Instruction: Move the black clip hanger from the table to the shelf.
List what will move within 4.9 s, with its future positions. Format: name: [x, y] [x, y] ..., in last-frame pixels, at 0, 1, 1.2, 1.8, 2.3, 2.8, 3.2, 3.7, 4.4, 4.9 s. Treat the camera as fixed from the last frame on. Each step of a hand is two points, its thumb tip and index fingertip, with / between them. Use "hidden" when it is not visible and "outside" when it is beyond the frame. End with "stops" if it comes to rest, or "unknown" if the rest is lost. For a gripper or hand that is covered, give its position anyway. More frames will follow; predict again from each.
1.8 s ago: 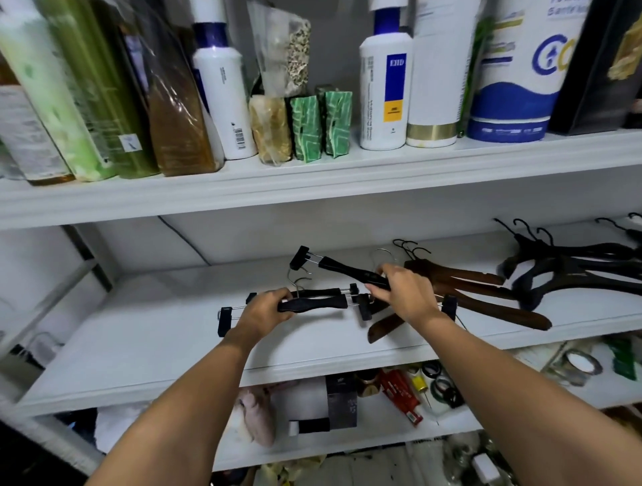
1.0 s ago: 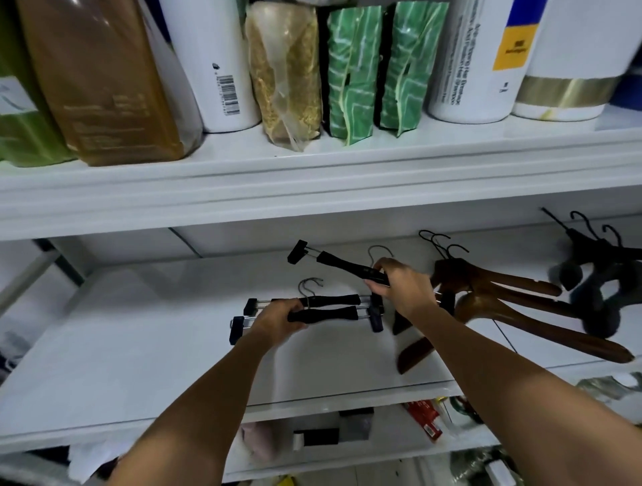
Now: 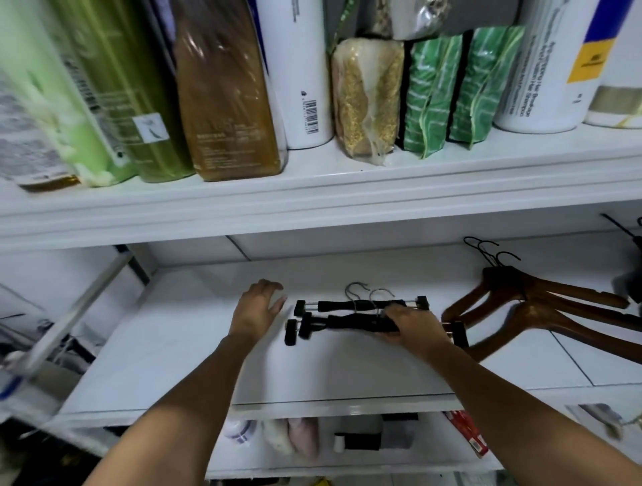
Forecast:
black clip hanger: [379, 325] [359, 341] [357, 341] [358, 327] [359, 328] [359, 328] hidden hidden hidden hidden
left hand: [282, 296]/[279, 286] [341, 340]/[336, 306] [341, 340]/[335, 305] [345, 327]/[333, 295] [362, 293]/[359, 267] [479, 283]/[477, 244] outside unknown
right hand: [374, 329]/[379, 312] [360, 345]/[359, 325] [356, 352]/[363, 324] [360, 327]/[373, 292] [382, 303]/[394, 282] [508, 294]/[515, 268] outside unknown

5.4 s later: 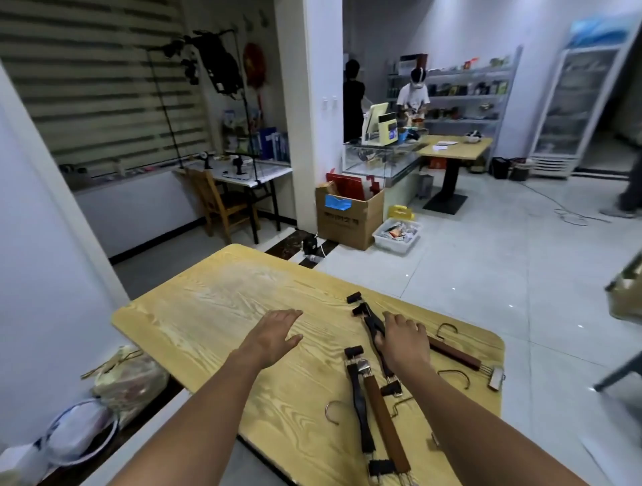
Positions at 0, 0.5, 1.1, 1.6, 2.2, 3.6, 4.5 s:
black clip hanger: [375, 321] [375, 321] [375, 321] [375, 321] [375, 318] [374, 337] [351, 292]
black clip hanger: [376, 343] [376, 343] [376, 343] [378, 341] [382, 338] [396, 344] [394, 315]
left hand: [303, 331]/[303, 305] [330, 293]/[332, 277] [352, 297]/[358, 284] [351, 299]/[358, 289] [358, 293]/[365, 285] [369, 326]/[377, 320] [353, 295]/[348, 287]
right hand: [380, 330]/[387, 313] [385, 313]/[393, 304] [385, 342]/[393, 334] [381, 354]/[388, 345] [387, 356]/[390, 341] [390, 345]/[402, 344] [386, 316]/[399, 314]

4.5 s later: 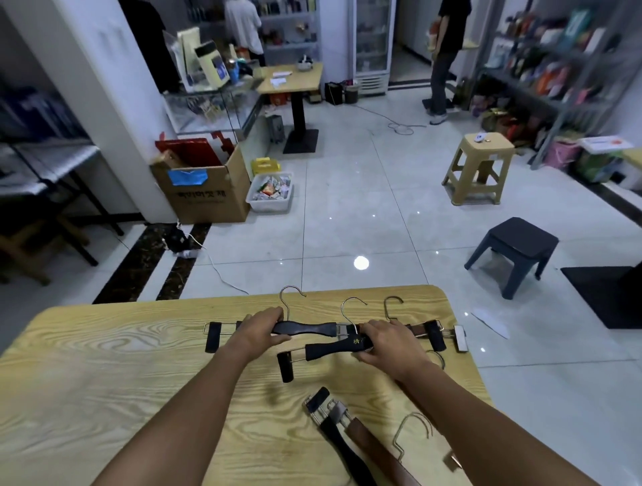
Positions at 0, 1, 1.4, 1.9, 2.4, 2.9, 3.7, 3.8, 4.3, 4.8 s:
black clip hanger: [284, 328] [315, 287] [256, 297] outside hidden hidden hidden hidden hidden hidden
black clip hanger: [358, 343] [422, 301] [394, 302] [282, 442] outside hidden hidden hidden hidden hidden
left hand: [290, 335]/[279, 327] [321, 293]/[307, 288] [265, 304]/[243, 300] outside unknown
right hand: [350, 349]/[360, 334] [417, 308]/[437, 299] [392, 318]/[412, 300] outside/[281, 435] outside unknown

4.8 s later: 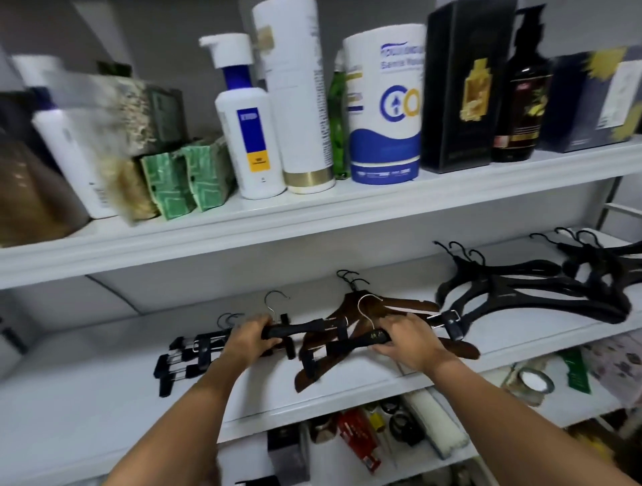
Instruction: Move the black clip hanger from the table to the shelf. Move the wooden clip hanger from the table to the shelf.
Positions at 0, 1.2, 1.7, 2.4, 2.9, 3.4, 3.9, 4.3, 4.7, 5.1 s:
black clip hanger: [273, 331] [211, 375] [206, 354] [206, 354] [206, 354] [206, 354] [206, 354] hidden hidden hidden
black clip hanger: [377, 337] [251, 367] [189, 384] [189, 390] [196, 366] [187, 375] [187, 375] hidden hidden hidden
left hand: [279, 339]/[271, 328] [229, 380]/[225, 368] [189, 359]/[190, 353] [209, 397]/[203, 363] [209, 375]/[205, 345] [221, 347]/[217, 320] [328, 322]/[326, 292] [543, 333]/[540, 294] outside unknown
right hand: [368, 342]/[373, 326] [275, 375]/[292, 360] [214, 393]/[233, 376] [222, 397]/[246, 359] [227, 371]/[248, 341] [233, 361]/[249, 329] [340, 317]/[355, 293] [568, 342]/[597, 317] outside unknown

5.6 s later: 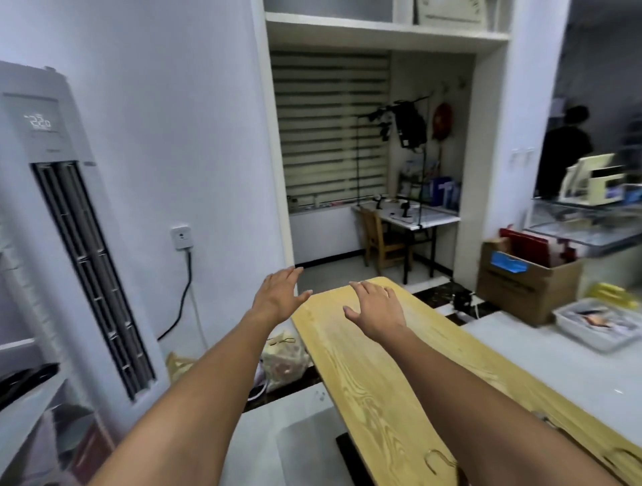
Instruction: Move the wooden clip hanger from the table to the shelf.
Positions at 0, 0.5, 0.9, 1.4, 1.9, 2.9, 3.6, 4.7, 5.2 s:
black clip hanger: hidden [461, 466] [461, 466] [461, 466] [461, 466] [453, 463] [420, 406] [418, 396] [392, 359]
wooden clip hanger: hidden outside outside outside outside outside outside outside [469, 429]
left hand: [309, 287]/[299, 263] [363, 279]/[358, 258] [411, 298]/[410, 276] [454, 360]/[458, 339] [473, 437]/[469, 411] [465, 454]/[452, 436] [425, 416]/[433, 404] [421, 405]/[435, 408] [396, 366]/[409, 368]
right hand: [344, 304]/[352, 279] [396, 301]/[412, 279] [447, 328]/[467, 308] [488, 372]/[510, 356] [504, 420]/[525, 407] [497, 454]/[514, 445] [478, 455]/[496, 451] outside [473, 438]/[482, 439]

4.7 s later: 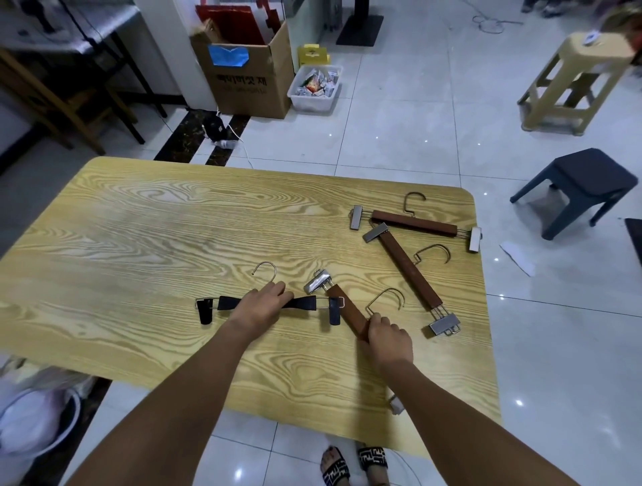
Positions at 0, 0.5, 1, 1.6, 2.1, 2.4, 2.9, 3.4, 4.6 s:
black clip hanger: [269, 303] [209, 296] [76, 317] outside hidden hidden hidden hidden hidden
wooden clip hanger: [367, 330] [339, 290] [268, 231] [89, 274] outside hidden hidden hidden hidden
left hand: [276, 303]/[289, 291] [219, 293]/[236, 278] [100, 307]/[124, 285] outside unknown
right hand: [375, 335]/[374, 322] [343, 294]/[347, 285] [262, 234]/[276, 221] [88, 277]/[108, 251] outside unknown

